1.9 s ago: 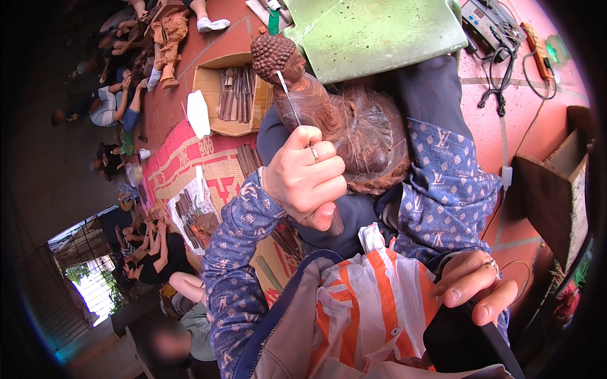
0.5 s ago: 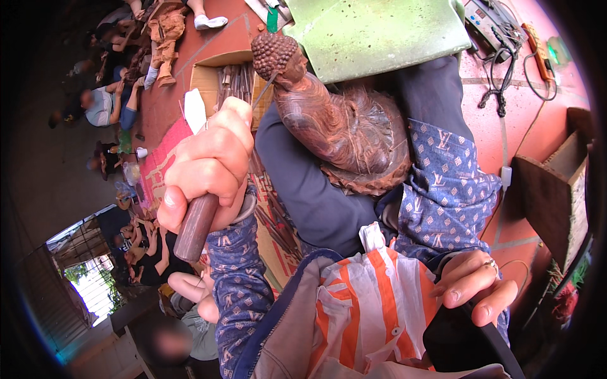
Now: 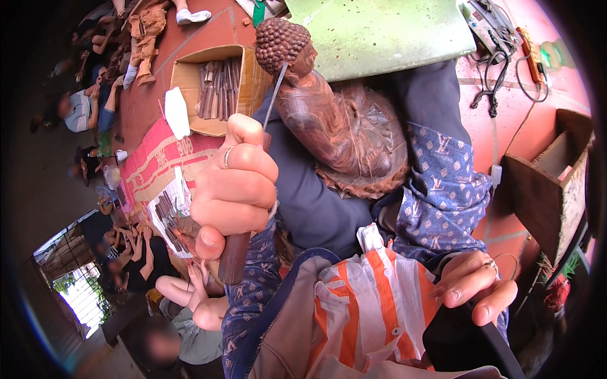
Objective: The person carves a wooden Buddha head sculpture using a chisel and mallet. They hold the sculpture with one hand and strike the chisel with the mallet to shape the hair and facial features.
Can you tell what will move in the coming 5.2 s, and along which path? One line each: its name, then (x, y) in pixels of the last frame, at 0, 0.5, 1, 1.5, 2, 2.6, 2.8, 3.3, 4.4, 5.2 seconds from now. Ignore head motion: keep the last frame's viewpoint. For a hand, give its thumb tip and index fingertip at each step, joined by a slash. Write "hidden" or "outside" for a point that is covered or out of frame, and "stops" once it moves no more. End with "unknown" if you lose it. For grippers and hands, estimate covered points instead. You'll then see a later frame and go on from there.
wood-handled carving chisel: (252, 163) (211, 225) (238, 217) (261, 180) (270, 181) (272, 181) (277, 182) (280, 175) (282, 178) (261, 184)
left hand: (222, 246)/(260, 220) (199, 358)/(237, 289) (189, 318)/(181, 215) (279, 196)/(261, 170) (286, 188)/(273, 168) (285, 186)/(275, 166) (289, 180)/(278, 161) (291, 176)/(280, 161) (295, 182)/(285, 169) (274, 181)/(262, 164)
right hand: (479, 340)/(480, 320) (474, 343)/(473, 325) (481, 343)/(481, 331) (484, 342)/(491, 329) (489, 338)/(494, 328) (490, 339)/(495, 329) (486, 341)/(494, 329) (488, 340)/(496, 328) (491, 333)/(500, 321) (487, 336)/(498, 323)

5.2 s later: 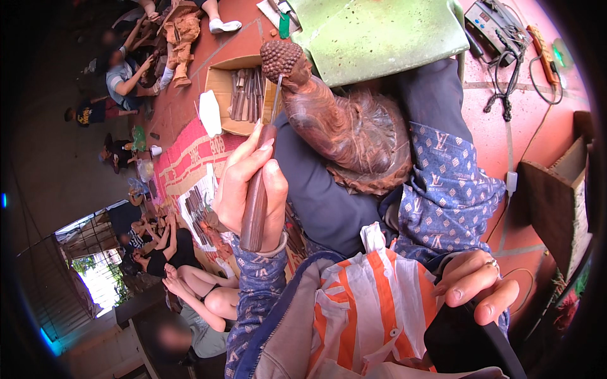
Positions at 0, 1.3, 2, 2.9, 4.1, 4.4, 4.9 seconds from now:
wood-handled carving chisel: (262, 161) (282, 157) (238, 201) (336, 139) (338, 132) (334, 129) (342, 144)
left hand: (272, 160)/(263, 146) (292, 160)/(283, 146) (274, 265)/(264, 213) (375, 180)/(362, 173) (373, 168)/(363, 162) (366, 165)/(355, 161) (380, 186)/(363, 181)
right hand: (469, 336)/(478, 318) (476, 330)/(482, 312) (467, 337)/(469, 319) (438, 355)/(433, 341) (442, 352)/(436, 338) (444, 352)/(437, 338) (446, 349)/(444, 334)

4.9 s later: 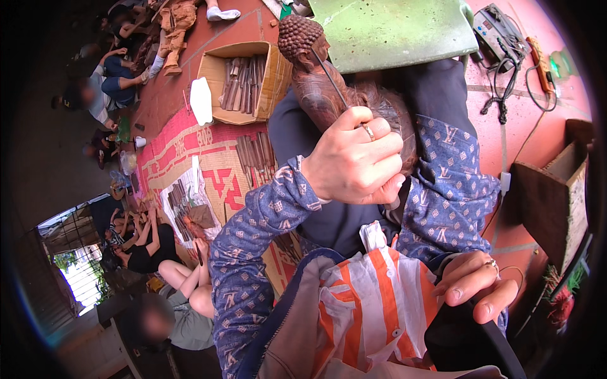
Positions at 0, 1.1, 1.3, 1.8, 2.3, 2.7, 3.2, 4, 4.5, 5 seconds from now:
wood-handled carving chisel: (358, 127) (348, 122) (346, 114) (373, 108) (385, 93) (390, 94) (373, 102) (375, 131) (359, 121) (339, 124)
left hand: (396, 173)/(379, 167) (385, 159)/(368, 156) (410, 147)/(385, 141) (436, 151)/(406, 136) (458, 123)/(416, 111) (461, 117)/(418, 107) (427, 125)/(406, 119) (411, 186)/(390, 171) (401, 161)/(382, 148) (377, 170)/(354, 156)
right hand: (477, 335)/(480, 318) (481, 333)/(480, 319) (481, 334)/(481, 320) (487, 325)/(492, 306) (492, 320)/(498, 300) stops

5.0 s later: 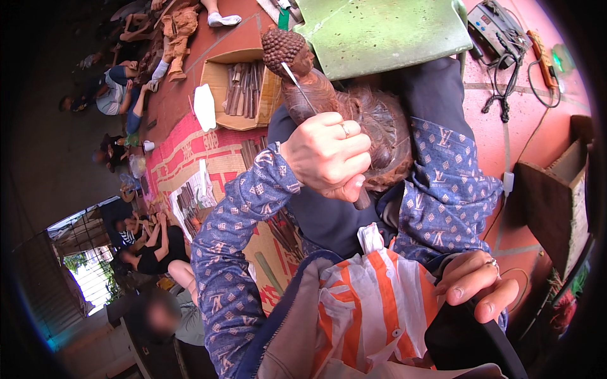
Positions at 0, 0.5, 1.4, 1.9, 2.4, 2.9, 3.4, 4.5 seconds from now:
wood-handled carving chisel: (327, 134) (328, 142) (317, 141) (331, 141) (326, 138) (346, 165) (338, 142) (316, 139)
left hand: (365, 177)/(342, 164) (367, 190)/(339, 173) (340, 187)/(325, 169) (368, 191)/(346, 173) (353, 181)/(340, 166) (394, 223)/(360, 189) (387, 193)/(352, 174) (340, 193)/(326, 179)
right hand: (476, 332)/(480, 317) (480, 330)/(478, 316) (471, 340)/(473, 325) (470, 342)/(473, 328) (473, 338)/(475, 324) (477, 336)/(474, 324) (476, 335)/(472, 323) (468, 332)/(468, 317)

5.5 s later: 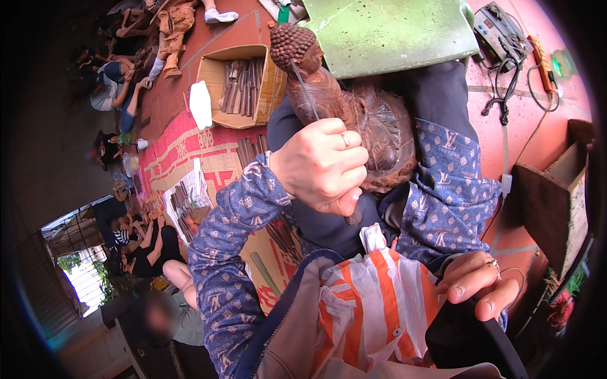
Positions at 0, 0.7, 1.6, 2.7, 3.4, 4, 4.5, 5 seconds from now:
wood-handled carving chisel: (326, 141) (321, 140) (386, 127) (395, 97) (394, 104) (409, 95) (409, 105) (397, 102)
left hand: (354, 190)/(337, 177) (339, 189)/(328, 174) (442, 208)/(423, 147) (467, 150)/(419, 95) (466, 172)/(427, 114) (485, 156)/(439, 98) (478, 164)/(434, 112) (463, 170)/(423, 111)

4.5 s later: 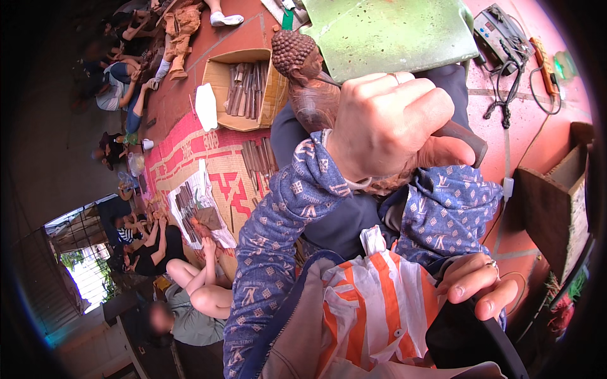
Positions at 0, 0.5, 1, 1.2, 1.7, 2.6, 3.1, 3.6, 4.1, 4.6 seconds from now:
wood-handled carving chisel: (402, 110) (390, 107) (392, 101) (404, 110) (392, 107) (297, 123) (251, 158) (283, 156) (403, 102) (393, 97)
left hand: (470, 167)/(427, 116) (455, 173)/(416, 115) (457, 171)/(414, 100) (466, 190)/(425, 112) (459, 181)/(421, 112) (335, 117)/(282, 72) (265, 151)/(253, 147) (305, 162)/(294, 145) (436, 148)/(446, 113) (431, 146)/(434, 109)

